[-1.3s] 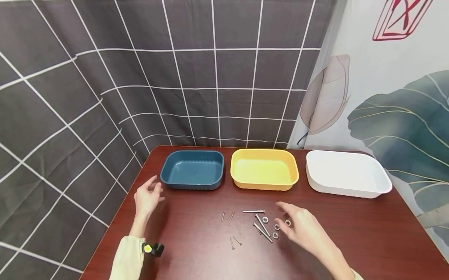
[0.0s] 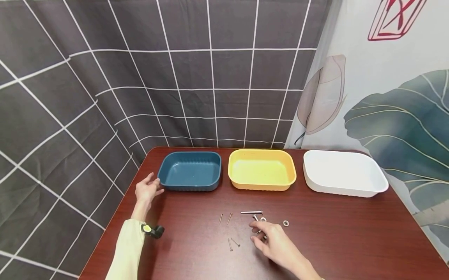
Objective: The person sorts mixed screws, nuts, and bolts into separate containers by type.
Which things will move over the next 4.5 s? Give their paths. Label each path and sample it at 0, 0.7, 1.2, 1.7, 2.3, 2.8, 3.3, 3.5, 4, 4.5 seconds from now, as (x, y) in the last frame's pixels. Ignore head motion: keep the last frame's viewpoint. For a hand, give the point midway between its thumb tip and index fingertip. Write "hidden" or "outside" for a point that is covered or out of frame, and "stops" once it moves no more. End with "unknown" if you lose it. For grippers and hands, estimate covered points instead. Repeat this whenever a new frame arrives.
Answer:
small thin screw: (235, 242) (235, 242) (235, 242) (235, 242) (235, 242) (235, 242) (236, 242) (237, 234) (234, 211) (222, 191)
right hand: (253, 235) (247, 237) (245, 239) (243, 243) (240, 248) (242, 249) (244, 247) (245, 242) (240, 218) (228, 198)

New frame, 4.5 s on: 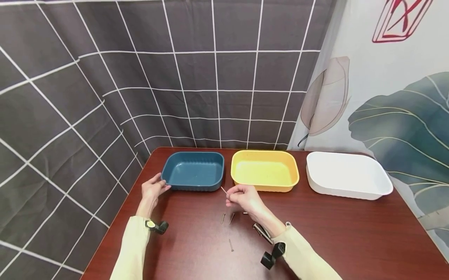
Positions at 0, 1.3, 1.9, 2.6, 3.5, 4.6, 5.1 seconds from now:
small thin screw: (224, 191) (195, 168) stops
right hand: (230, 198) (215, 175) (226, 193) (233, 223) (235, 241) (235, 249) (234, 242)

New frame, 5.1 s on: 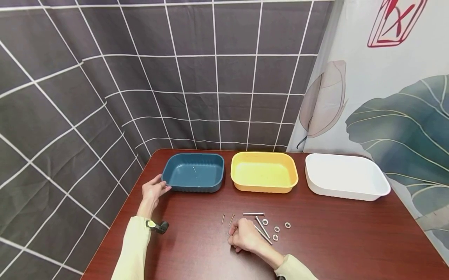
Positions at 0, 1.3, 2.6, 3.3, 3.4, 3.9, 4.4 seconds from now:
small thin screw: (229, 239) (208, 183) (203, 182) (203, 182) (203, 182) hidden hidden
right hand: (234, 242) (212, 183) (223, 183) (234, 200) (234, 203) (236, 212) (236, 216)

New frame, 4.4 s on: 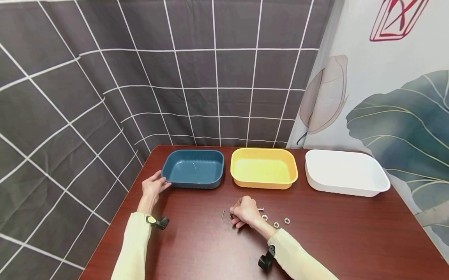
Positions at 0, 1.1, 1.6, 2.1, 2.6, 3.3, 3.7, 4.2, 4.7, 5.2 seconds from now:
small thin screw: (231, 217) (233, 208) (232, 180) (221, 172) (214, 166) (194, 178) stops
right hand: (235, 213) (235, 203) (234, 180) (225, 170) (219, 163) (218, 162) (221, 172) (225, 186) (228, 200) (229, 207)

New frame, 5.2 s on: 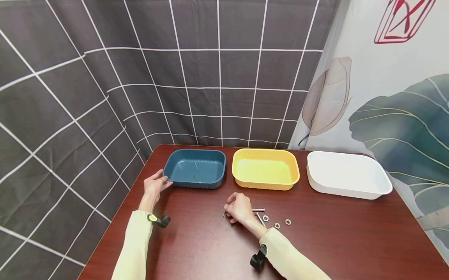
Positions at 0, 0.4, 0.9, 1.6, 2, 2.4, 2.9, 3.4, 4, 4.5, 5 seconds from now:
small thin screw: (224, 214) (224, 214) (223, 215) (222, 214) (219, 186) (215, 169) (209, 164) (210, 174) hidden hidden hidden
right hand: (230, 207) (229, 209) (228, 211) (227, 212) (223, 186) (219, 169) (214, 161) (227, 158) (261, 168) (275, 172) (281, 173)

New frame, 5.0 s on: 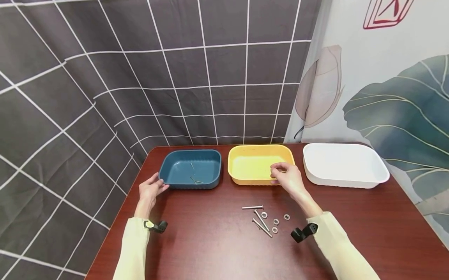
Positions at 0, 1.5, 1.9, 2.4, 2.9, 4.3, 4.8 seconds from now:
left hand: (161, 177) (211, 175) (223, 175) (231, 174) stops
right hand: (275, 169) (279, 179) (277, 185) (273, 193) (270, 203) (264, 226) (263, 229)

